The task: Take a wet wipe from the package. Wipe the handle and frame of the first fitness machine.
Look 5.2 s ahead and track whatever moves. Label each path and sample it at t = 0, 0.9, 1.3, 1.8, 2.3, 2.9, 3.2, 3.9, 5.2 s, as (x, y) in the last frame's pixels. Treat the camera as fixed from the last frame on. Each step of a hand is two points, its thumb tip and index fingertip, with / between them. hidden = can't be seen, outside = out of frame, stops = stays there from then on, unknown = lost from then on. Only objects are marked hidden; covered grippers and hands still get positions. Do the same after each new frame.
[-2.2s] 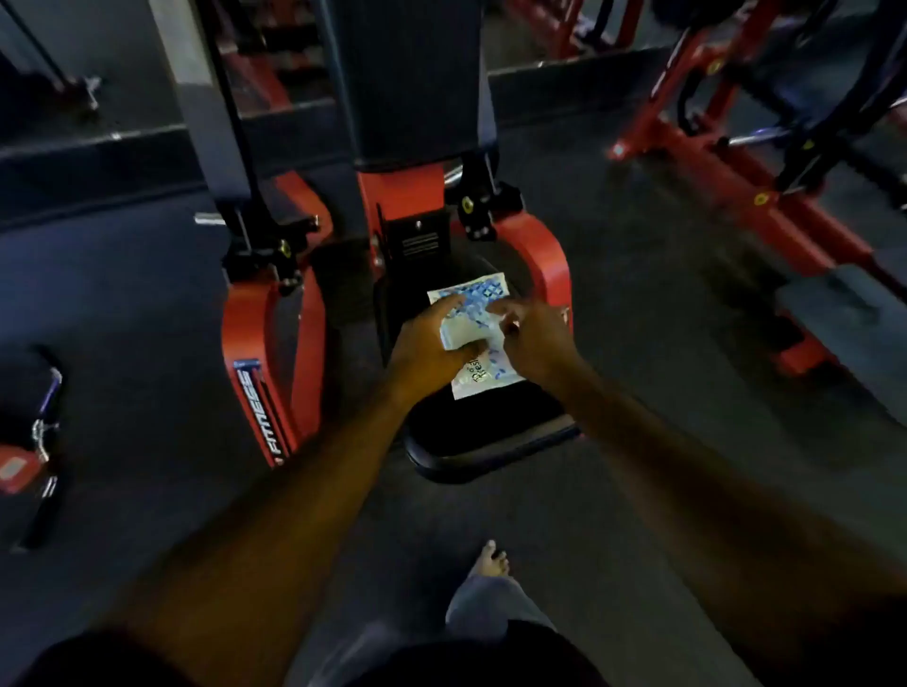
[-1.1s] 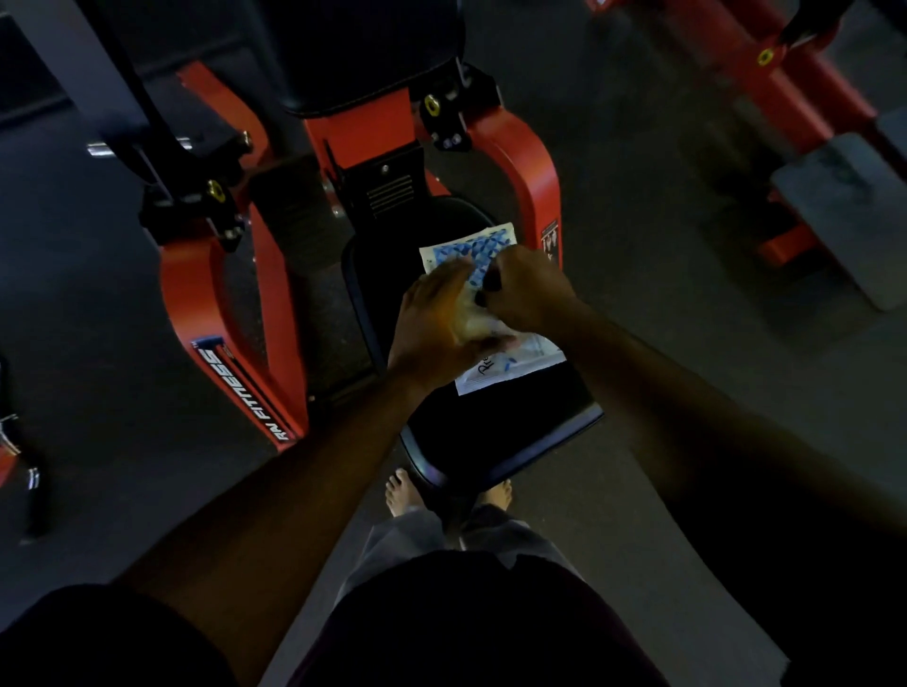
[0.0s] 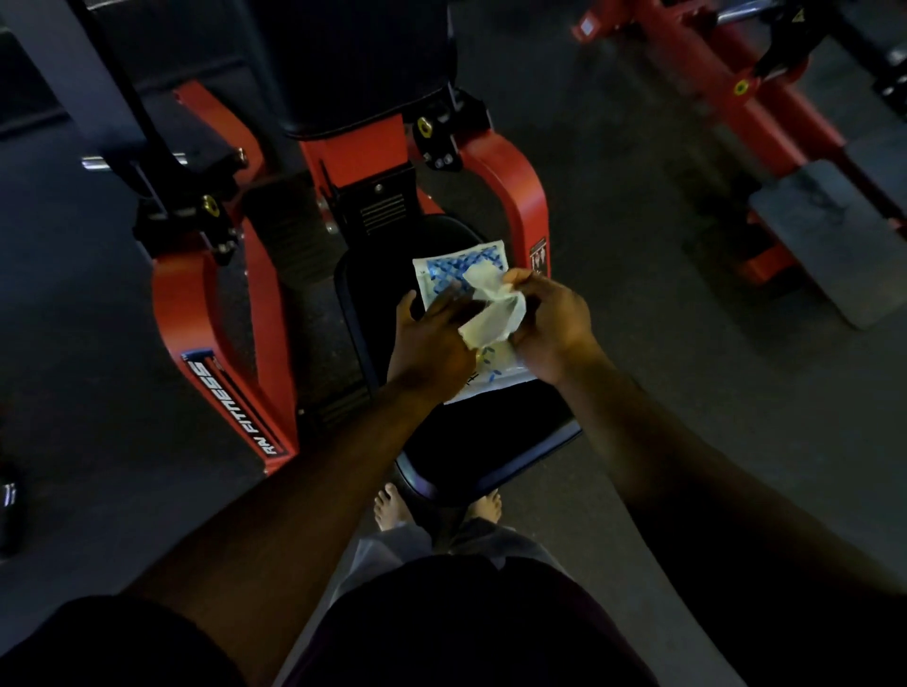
white wet wipe: (492, 306) (454, 259) (334, 275) outside outside outside outside outside outside
left hand: (469, 342)/(479, 302) (436, 244)/(444, 254) (282, 258)/(283, 261) outside outside outside outside outside outside
right hand: (511, 287)/(507, 280) (465, 269)/(465, 205) (331, 257)/(320, 223) outside outside outside outside outside outside

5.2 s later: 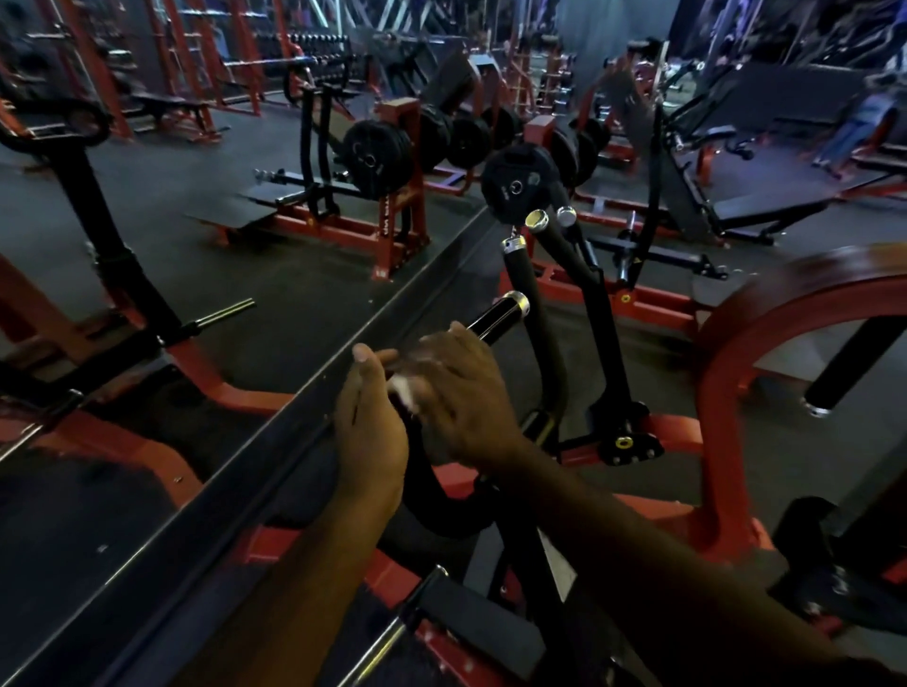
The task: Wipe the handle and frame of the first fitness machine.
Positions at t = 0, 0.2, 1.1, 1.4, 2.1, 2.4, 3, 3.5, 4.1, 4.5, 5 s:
white wet wipe: (404, 390) (461, 323) (405, 402) (409, 438) (413, 496) (465, 518) (461, 500) (441, 468) (449, 384) (457, 376) (477, 346)
left hand: (361, 342)/(408, 351) (345, 356)/(411, 365) (324, 394)/(424, 397) (342, 357)/(408, 367) (394, 398)/(425, 384) (391, 404)/(418, 401) (387, 414)/(405, 393) (365, 396)/(391, 384) (406, 383)/(419, 370) (406, 378)/(402, 361) (406, 375)/(392, 365)
right hand: (418, 371)/(407, 365) (477, 307)/(464, 325) (408, 367)/(406, 366) (411, 519)/(403, 446) (424, 511)/(445, 470) (480, 524)/(473, 487) (444, 457)/(439, 465) (413, 445)/(413, 461) (442, 380)/(425, 343) (465, 357)/(447, 352) (487, 351)/(464, 318)

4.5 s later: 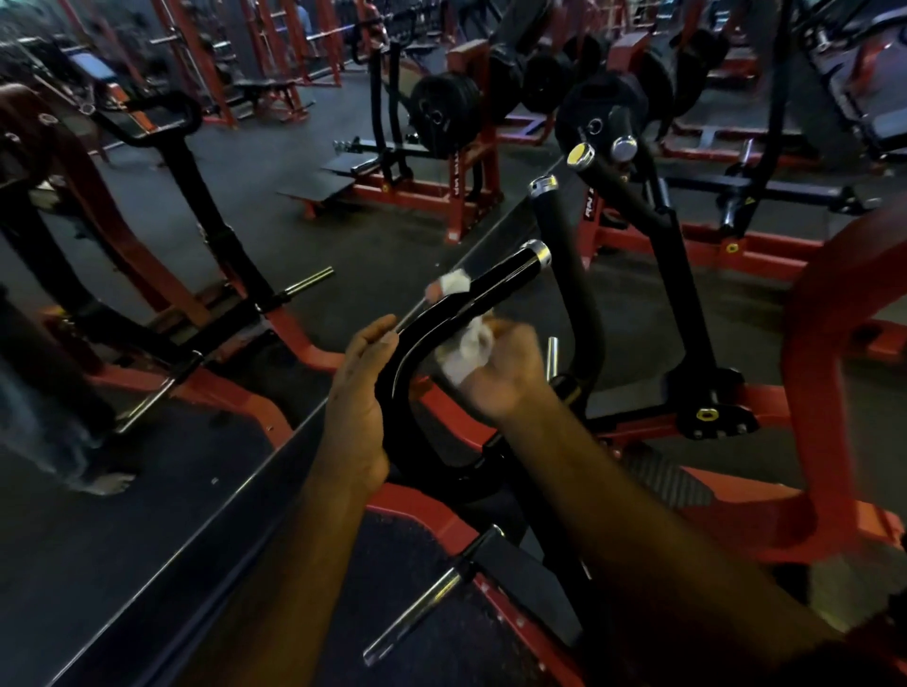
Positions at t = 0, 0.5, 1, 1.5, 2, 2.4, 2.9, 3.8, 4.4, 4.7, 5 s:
white wet wipe: (463, 337) (491, 304) (504, 326) (447, 294) (377, 340) (361, 401) (407, 475) (599, 344) (580, 367) (595, 305) (594, 404)
left hand: (395, 338)/(402, 321) (393, 335)/(395, 325) (391, 342)/(409, 338) (365, 364)/(430, 374) (324, 371)/(423, 390) (332, 382)/(418, 415) (362, 412)/(453, 447) (588, 418)/(572, 371) (604, 412)/(569, 341) (605, 393)/(581, 336) (591, 371)/(568, 328)
right hand: (471, 316)/(452, 311) (497, 310)/(480, 274) (514, 322)/(499, 308) (437, 284)/(439, 287) (360, 340)/(385, 344) (350, 435)/(370, 420) (422, 506)/(400, 476) (592, 342)/(591, 357) (575, 364)/(578, 369) (591, 296)/(594, 295) (585, 401)/(575, 391)

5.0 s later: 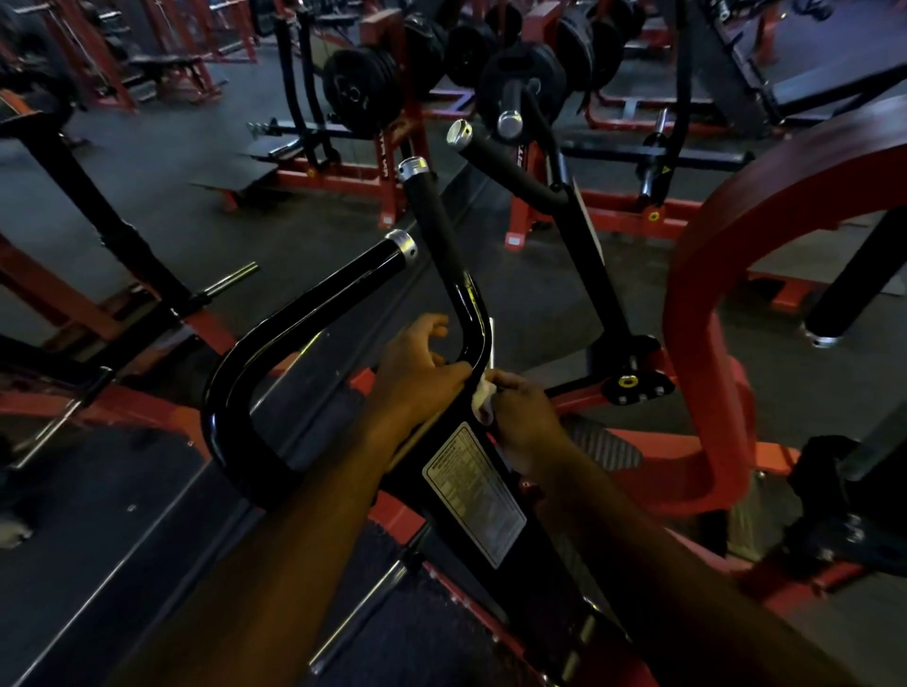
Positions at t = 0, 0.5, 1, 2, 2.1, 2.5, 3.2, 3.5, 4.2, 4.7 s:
white wet wipe: (485, 395) (479, 367) (471, 308) (428, 217) (438, 268) (423, 199) (457, 233) (405, 202) (435, 276) hidden
left hand: (473, 363)/(451, 319) (452, 346)/(445, 320) (472, 346)/(469, 370) (478, 340)/(456, 361) (477, 347)/(457, 358) (478, 339)/(452, 367) (478, 337)/(453, 362) (479, 337)/(451, 365) (480, 335)/(452, 373) (449, 338)/(449, 338)
right hand: (477, 392)/(464, 384) (467, 348)/(450, 351) (463, 311)/(470, 303) (425, 233)/(427, 231) (438, 269)/(438, 266) (422, 205)/(426, 194) (451, 235)/(457, 240) (418, 176)/(393, 193) (453, 214)/(428, 256) (488, 317)/(466, 346)

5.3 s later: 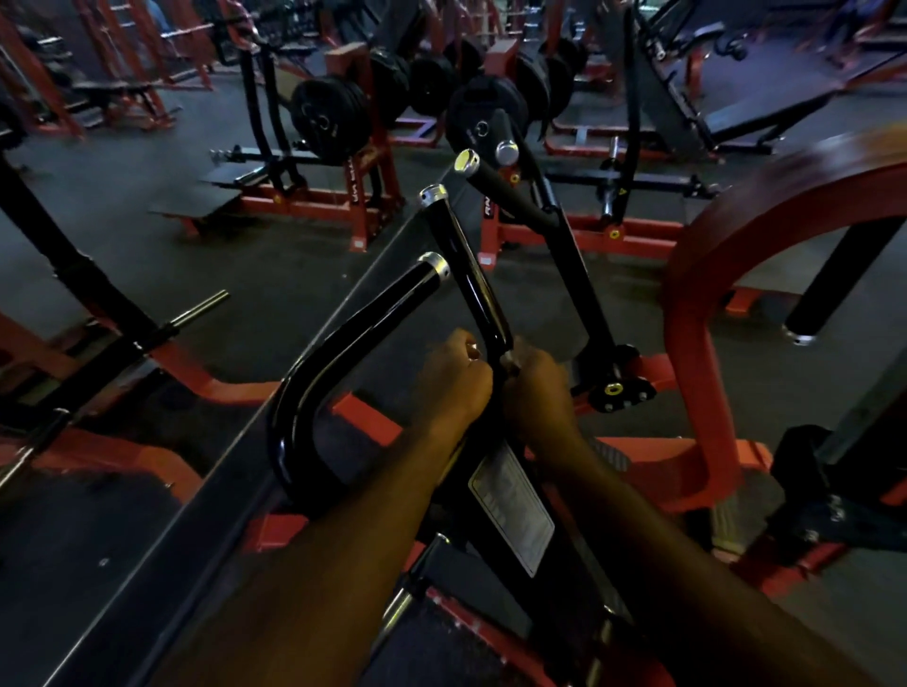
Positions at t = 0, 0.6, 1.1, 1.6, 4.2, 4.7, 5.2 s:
white wet wipe: hidden hidden hidden hidden (823, 287) (839, 288) (857, 290)
left hand: (481, 363)/(485, 348) (470, 343)/(475, 348) (485, 350)/(484, 357) (466, 356)/(470, 359) (773, 301)/(777, 312) unknown
right hand: (515, 372)/(506, 367) (497, 342)/(500, 350) (496, 360)/(497, 376) (500, 375)/(497, 381) (826, 284)/(835, 301) unknown

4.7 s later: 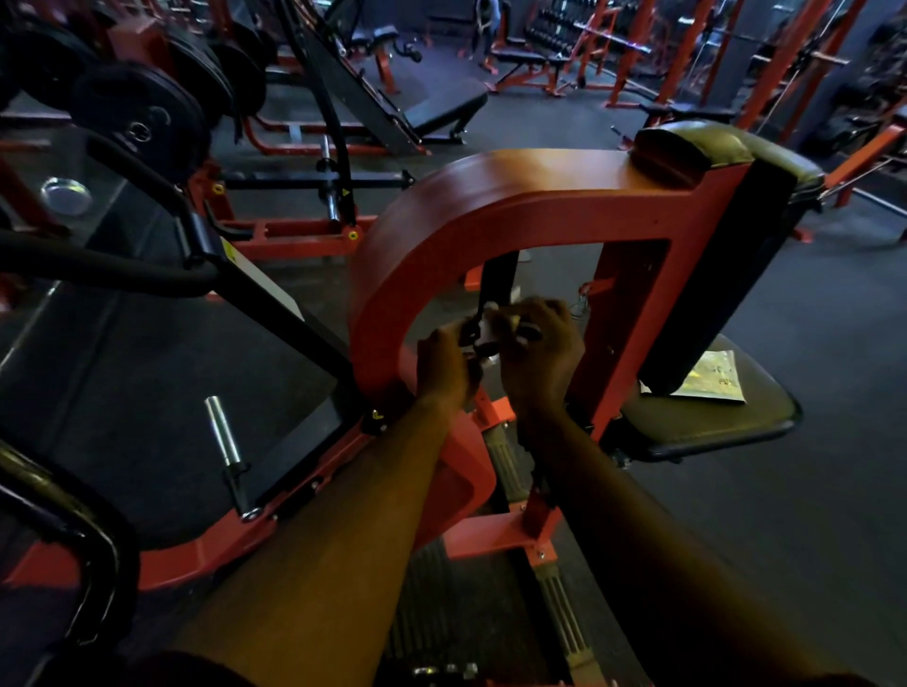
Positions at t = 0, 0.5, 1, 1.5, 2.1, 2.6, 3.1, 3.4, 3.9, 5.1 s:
white wet wipe: (499, 313) (512, 311) (498, 295) (483, 277) (515, 300) (486, 343) (484, 354) (514, 273) (515, 255) (518, 275)

